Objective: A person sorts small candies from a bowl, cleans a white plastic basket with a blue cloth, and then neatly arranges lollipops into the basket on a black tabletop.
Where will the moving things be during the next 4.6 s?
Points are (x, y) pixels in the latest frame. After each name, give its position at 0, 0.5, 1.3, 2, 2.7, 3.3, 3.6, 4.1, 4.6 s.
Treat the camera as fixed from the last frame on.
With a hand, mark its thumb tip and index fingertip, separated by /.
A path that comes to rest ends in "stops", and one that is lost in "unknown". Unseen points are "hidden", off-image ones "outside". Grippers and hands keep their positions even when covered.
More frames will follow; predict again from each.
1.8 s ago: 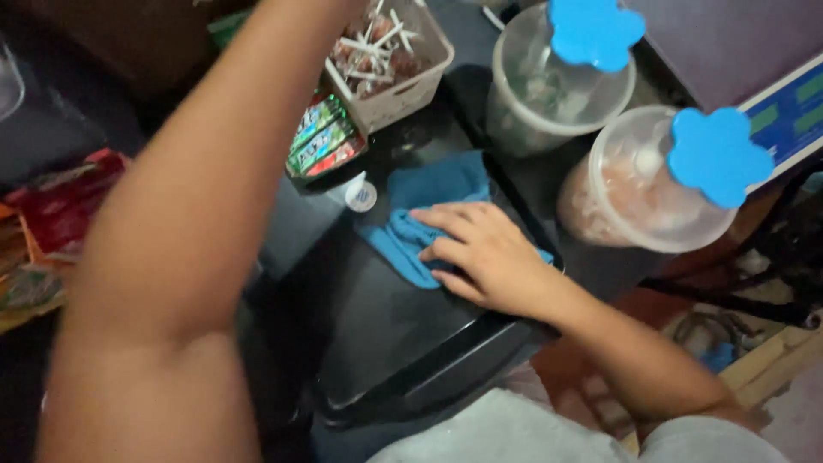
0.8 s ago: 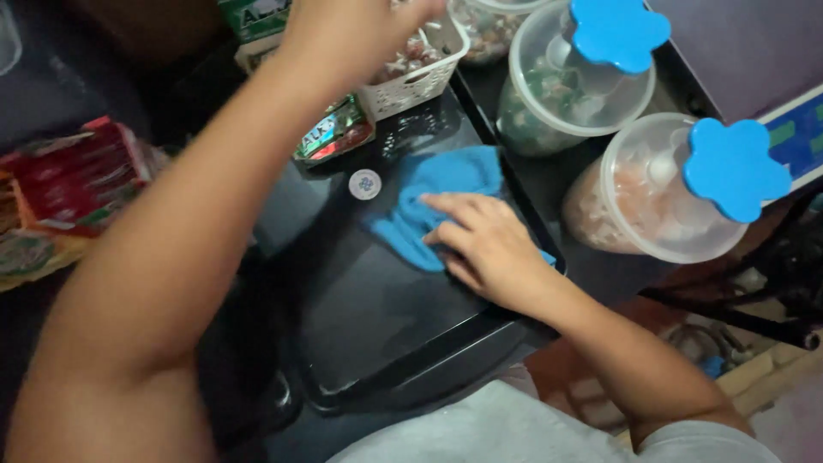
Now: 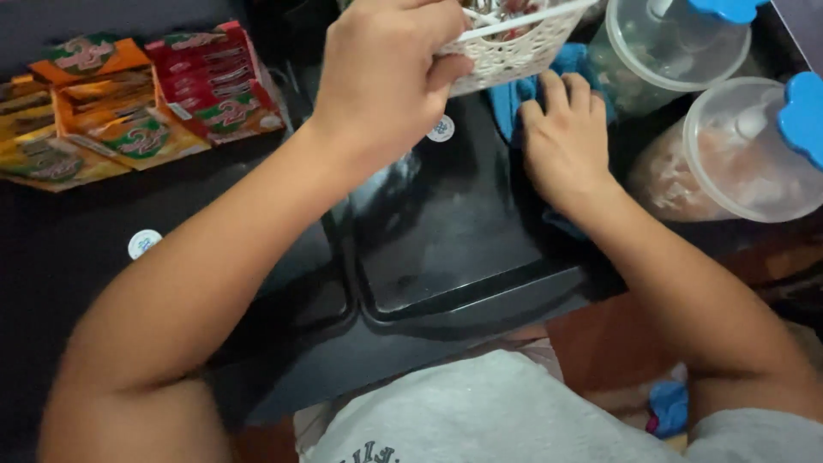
white plastic basket: (512, 41) (456, 169) (412, 188) (209, 176) (296, 218) (350, 134) (325, 144) (276, 130) (292, 132)
blue cloth: (540, 96) (539, 129) (539, 129) (491, 146) (297, 160) (514, 177) (516, 162) (516, 162) (526, 159)
bunch of wrapped lollipops: (502, 15) (438, 192) (401, 201) (436, 263) stops
left hand: (459, 63)/(438, 55) (411, 279)/(410, 276) (393, 279)/(380, 247) (224, 239)/(240, 160) (372, 250)/(344, 163) (278, 165)/(317, 138) (255, 172)/(291, 147) (212, 171)/(243, 141) (206, 141)/(247, 95)
right hand: (530, 125)/(535, 116) (553, 183)/(461, 150) (404, 182)/(452, 93) (497, 147)/(477, 77) (352, 251)/(327, 198) (473, 156)/(461, 90) (401, 163)/(367, 115) (425, 152)/(414, 156) (497, 195)/(489, 116)

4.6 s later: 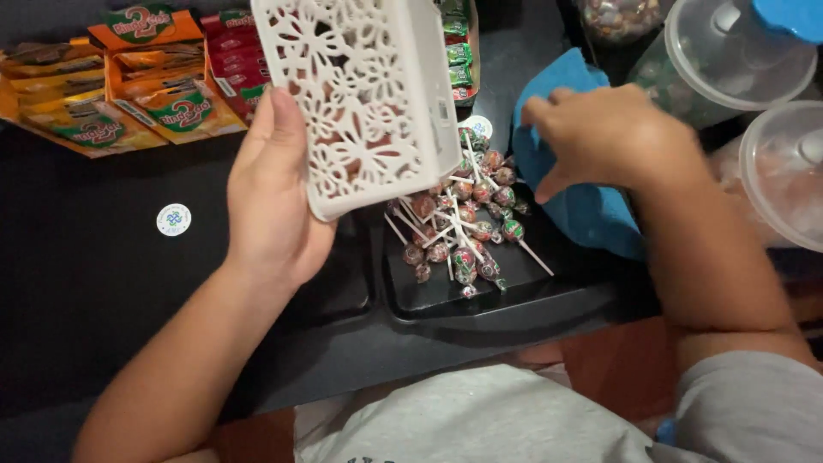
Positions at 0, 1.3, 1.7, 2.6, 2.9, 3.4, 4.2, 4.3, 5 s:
white plastic basket: (360, 100) (505, 161) (543, 100) (454, 92) (464, 94) (420, 127) (450, 148) (403, 118) (433, 82)
blue cloth: (579, 161) (632, 121) (653, 150) (657, 158) (587, 184) (523, 129) (622, 138) (547, 151) (641, 175)
left hand: (277, 98)/(315, 62) (486, 234)/(552, 247) (455, 237)/(454, 230) (449, 167)/(481, 161) (473, 193)/(456, 198) (367, 109)/(461, 101) (410, 137)/(417, 103) (360, 106)/(360, 59) (348, 168)/(357, 124)
right hand: (541, 197)/(540, 117) (669, 62)/outside (696, 60)/outside (689, 40)/(664, 36) (623, 48)/(634, 20) (462, 210)/(446, 145) (626, 51)/(608, 22) (562, 95)/(576, 53) (546, 114)/(492, 32)

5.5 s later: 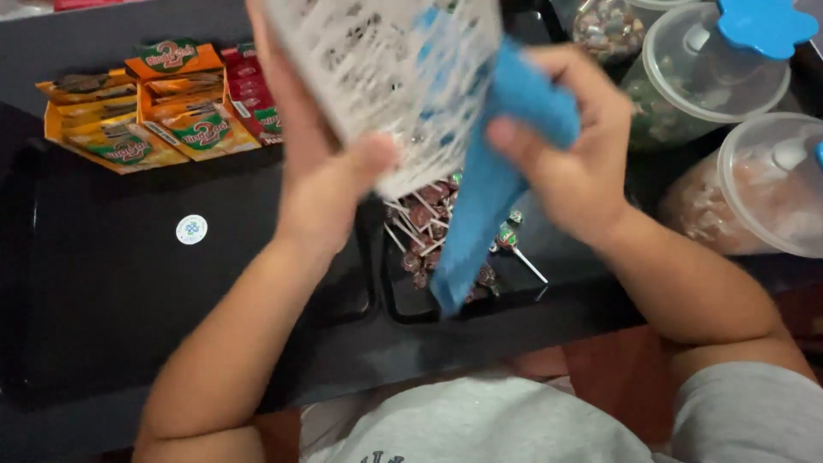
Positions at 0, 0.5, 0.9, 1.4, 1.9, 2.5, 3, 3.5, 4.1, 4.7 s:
white plastic basket: (388, 80) (453, 138) (470, 137) (512, 154) (380, 116) (413, 102) (448, 200) (388, 121) (343, 113) (321, 123)
blue cloth: (499, 154) (556, 183) (508, 72) (506, 268) (552, 185) (534, 70) (509, 103) (447, 254) (564, 90) (526, 101)
left hand: (371, 126)/(284, 12) (438, 153)/(474, 120) (451, 136)/(478, 102) (476, 215)/(418, 38) (330, 88)/(369, 29) (300, 73)/(357, 21) (409, 110)/(405, 102) (255, 97)/(187, 62) (251, 71)/(198, 57) (225, 67)/(168, 82)
right hand: (491, 133)/(503, 85) (581, 44)/(541, 45) (499, 96)/(457, 74) (464, 160)/(417, 131) (537, 164)/(509, 151) (521, 102)/(550, 20) (555, 131)/(487, 63) (479, 91)/(446, 80) (626, 24)/(643, 48) (416, 279)/(390, 218)

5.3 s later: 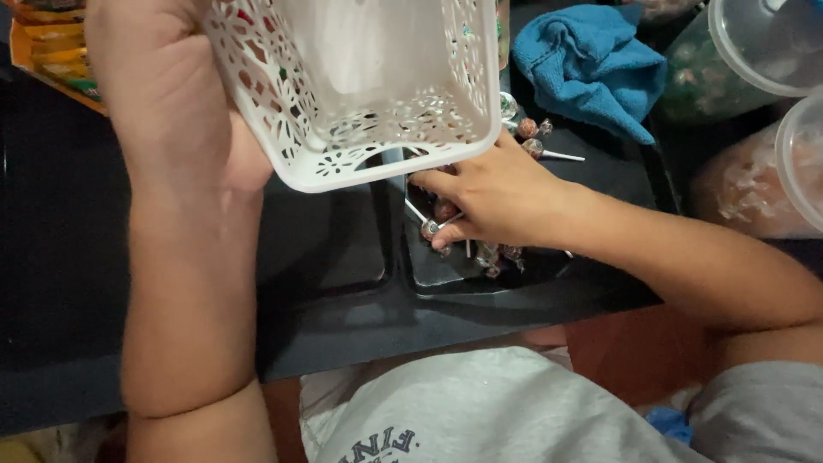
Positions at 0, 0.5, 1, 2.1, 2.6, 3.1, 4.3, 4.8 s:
white plastic basket: (360, 84) (370, 90) (368, 92) hidden (364, 90) (377, 96) (454, 172) (418, 138)
bunch of wrapped lollipops: (476, 206) (478, 214) (484, 215) (502, 189) (510, 182) (523, 186) (562, 192) (548, 187)
left hand: outside/(171, 24) outside/(190, 31) (267, 8)/(194, 31) unknown
right hand: (437, 248)/(417, 173) (411, 225)/(390, 133) (422, 226)/(393, 130) (419, 226)/(411, 163) (434, 264)/(395, 158) (452, 245)/(407, 140) (525, 134)/(502, 134) (486, 187)/(463, 122)

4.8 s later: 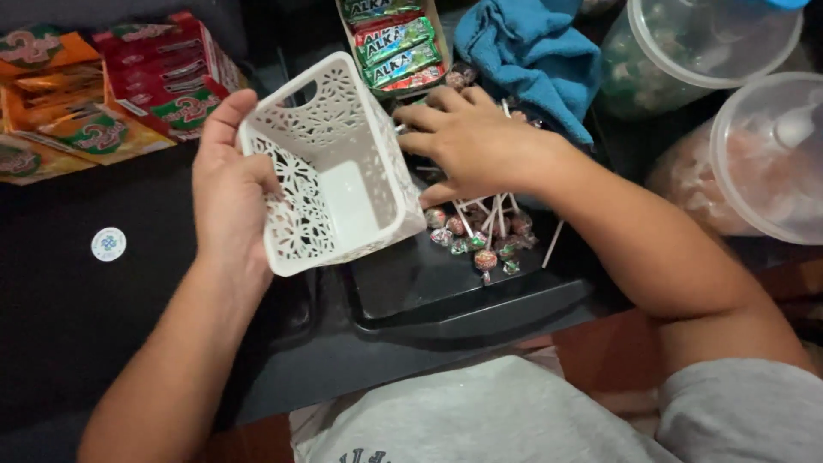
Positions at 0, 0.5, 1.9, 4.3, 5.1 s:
white plastic basket: (332, 167) (354, 161) (375, 160) stops
blue cloth: (530, 54) (530, 54) (561, 116) (565, 161) (578, 173)
bunch of wrapped lollipops: (486, 199) (488, 222) stops
single wrapped lollipop: hidden hidden hidden (387, 186) (403, 190)
left hand: (284, 188)/(254, 104) (302, 168)/(290, 89) (489, 145)/(486, 146) (341, 155)/(355, 141) (398, 186)/(373, 191)
right hand: (423, 205)/(391, 137) (453, 141)/(446, 132) outside (543, 99)/(494, 55) (504, 110)/(523, 84)

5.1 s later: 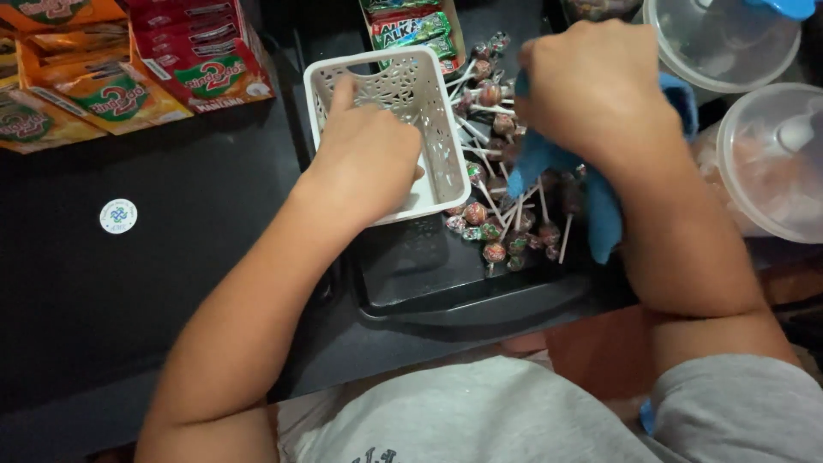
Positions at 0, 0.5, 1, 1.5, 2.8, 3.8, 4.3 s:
blue cloth: (585, 167) (588, 177) (492, 105) (489, 86) (613, 153) (602, 173) (564, 185)
single wrapped lollipop: (418, 171) (406, 163) (390, 152) (390, 152) (390, 152) (390, 152) hidden
single wrapped lollipop: (489, 95) (481, 88) (450, 107) outside (369, 189) (363, 178) hidden
left hand: (411, 170)/(385, 174) (477, 118)/(473, 41) (463, 77)/(458, 87) (405, 45)/(405, 22) (357, 167)/(378, 171) (314, 123)/(324, 112) (472, 109)/(466, 36)
right hand: (518, 101)/(537, 79) (510, 102)/(535, 59) (452, 106)/(445, 0) (434, 144)/(438, 11) (504, 142)/(508, 144) (500, 140)/(500, 134) (479, 131)/(504, 117)

